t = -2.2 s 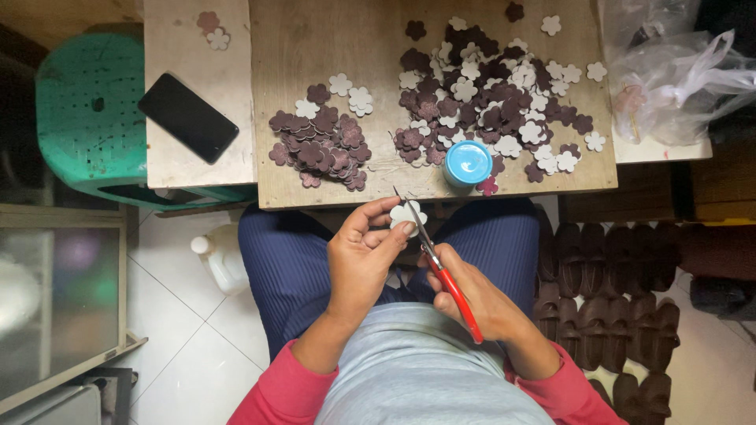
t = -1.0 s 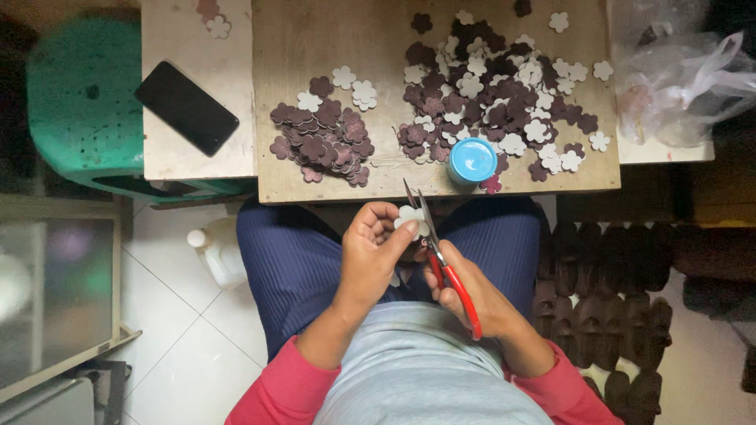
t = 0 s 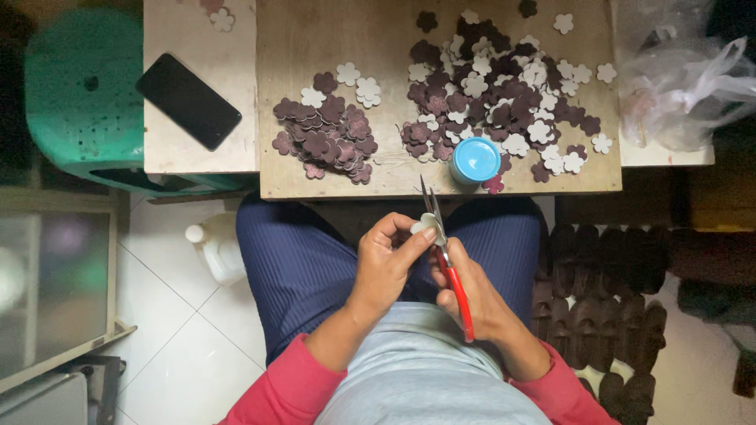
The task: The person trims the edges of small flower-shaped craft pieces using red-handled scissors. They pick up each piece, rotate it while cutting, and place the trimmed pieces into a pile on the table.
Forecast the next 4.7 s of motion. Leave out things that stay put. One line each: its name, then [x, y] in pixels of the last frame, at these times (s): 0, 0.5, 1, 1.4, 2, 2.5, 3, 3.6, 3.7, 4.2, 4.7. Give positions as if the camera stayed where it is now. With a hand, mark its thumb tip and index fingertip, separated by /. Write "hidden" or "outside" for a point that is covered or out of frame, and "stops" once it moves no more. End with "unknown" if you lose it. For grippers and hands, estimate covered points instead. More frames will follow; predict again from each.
white flower-shaped craft piece: [428, 229] [417, 226] [398, 216] [390, 216] [402, 222] [400, 224] [398, 221] [395, 217] [393, 216] [392, 211] [406, 215]
left hand: [429, 233]/[426, 234] [417, 229]/[415, 224] [400, 220]/[400, 205] [396, 216]/[395, 206] [408, 222]/[405, 211] [407, 223]/[402, 211] [406, 224]/[402, 208] [401, 224]/[394, 199] [400, 223]/[391, 198] [394, 216]/[382, 194] [407, 223]/[396, 204]
right hand: [443, 299]/[434, 259] [442, 291]/[440, 267] [437, 292]/[425, 267] [424, 291]/[430, 260] [430, 293]/[424, 263] [431, 297]/[428, 266] [437, 297]/[432, 272] [437, 297]/[437, 277] [436, 298]/[438, 278] [433, 299]/[441, 280] [436, 297]/[428, 268]

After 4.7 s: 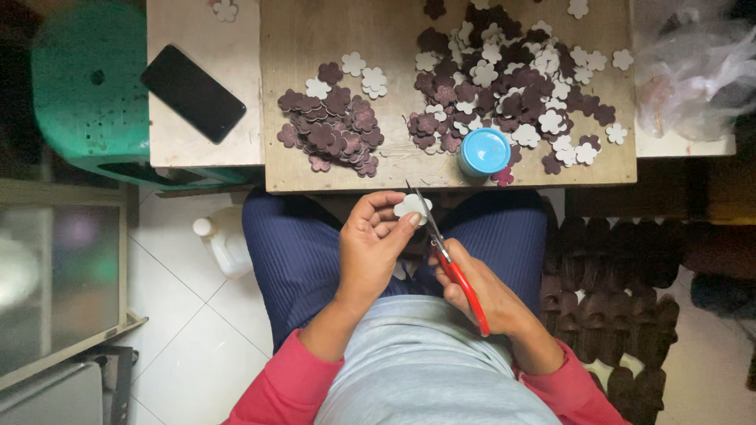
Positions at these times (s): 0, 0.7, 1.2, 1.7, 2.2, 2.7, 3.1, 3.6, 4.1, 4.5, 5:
white flower-shaped craft piece: [412, 209] [412, 205] [409, 206] [416, 209] [420, 212] [428, 221] [428, 221] [432, 222] [432, 222] [424, 219] [429, 228]
left hand: [413, 217]/[403, 198] [408, 214]/[402, 188] [404, 211]/[391, 178] [411, 217]/[404, 195] [418, 219]/[407, 200] [427, 227]/[422, 224] [427, 227]/[428, 221] [431, 222]/[431, 223] [429, 223]/[428, 227] [425, 219]/[423, 214] [430, 226]/[429, 223]
right hand: [444, 292]/[435, 263] [445, 292]/[444, 271] [441, 292]/[446, 273] [449, 289]/[432, 265] [459, 289]/[434, 265] [463, 291]/[431, 261] [461, 291]/[432, 261] [457, 291]/[436, 256] [451, 290]/[444, 264] [447, 290]/[443, 266] [455, 293]/[438, 257]

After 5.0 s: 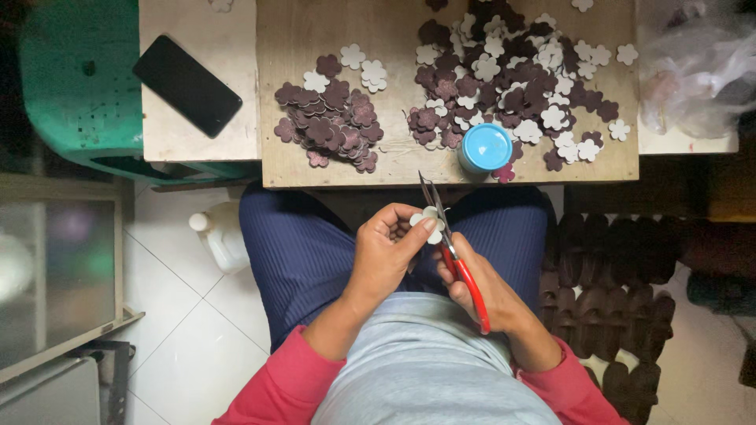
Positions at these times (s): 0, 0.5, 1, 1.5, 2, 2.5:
white flower-shaped craft piece: [428, 224] [421, 224] [417, 225] [408, 221] [418, 221] [416, 218]
left hand: [429, 223]/[428, 219] [422, 222]/[421, 213] [417, 220]/[419, 214] [412, 215]/[412, 208] [427, 223]/[425, 213] [422, 223]/[418, 208]
right hand: [454, 290]/[436, 253] [455, 291]/[442, 264] [455, 295]/[445, 268] [452, 295]/[445, 272] [457, 290]/[438, 255] [457, 292]/[443, 263]

